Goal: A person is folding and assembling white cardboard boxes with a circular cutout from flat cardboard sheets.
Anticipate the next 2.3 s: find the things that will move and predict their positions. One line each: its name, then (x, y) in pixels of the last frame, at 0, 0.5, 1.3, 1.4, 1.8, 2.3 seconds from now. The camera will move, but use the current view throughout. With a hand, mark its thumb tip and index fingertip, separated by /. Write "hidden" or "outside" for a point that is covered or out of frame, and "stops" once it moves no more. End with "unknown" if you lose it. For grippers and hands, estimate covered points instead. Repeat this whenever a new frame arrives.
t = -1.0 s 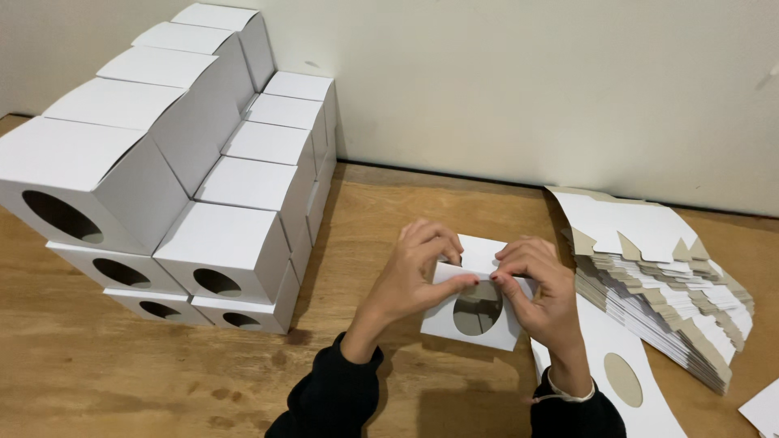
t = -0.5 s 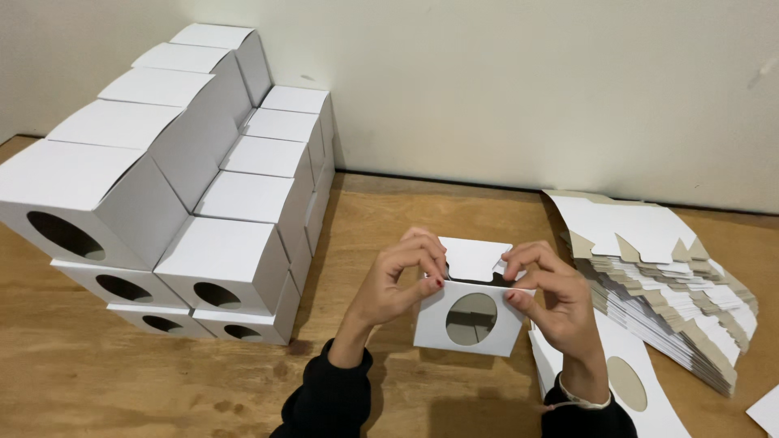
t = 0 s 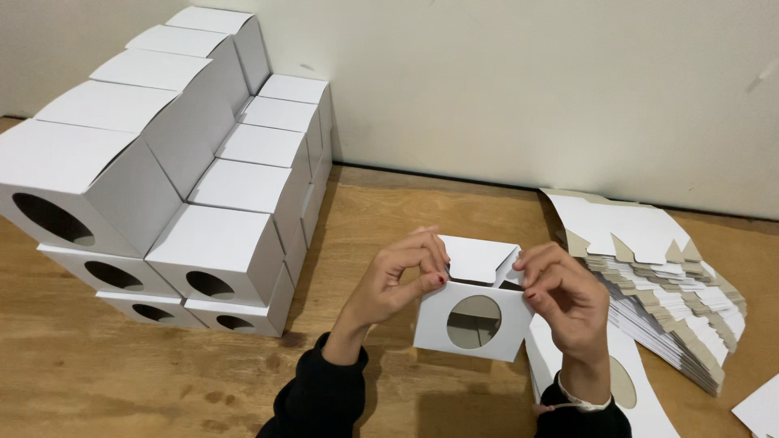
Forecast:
white cardboard box with oval cutout: (473, 298) (468, 298) (451, 234) (451, 236) (477, 247) (482, 240)
left hand: (449, 285)/(436, 296) (441, 286)/(437, 295) (450, 259)/(425, 277) (449, 258)/(423, 277) (461, 274)/(442, 288) (457, 273)/(459, 261)
right hand: (529, 297)/(529, 308) (528, 298)/(527, 308) (455, 290)/(460, 280) (495, 272)/(502, 259) (478, 266)/(512, 215) (484, 261)/(524, 210)

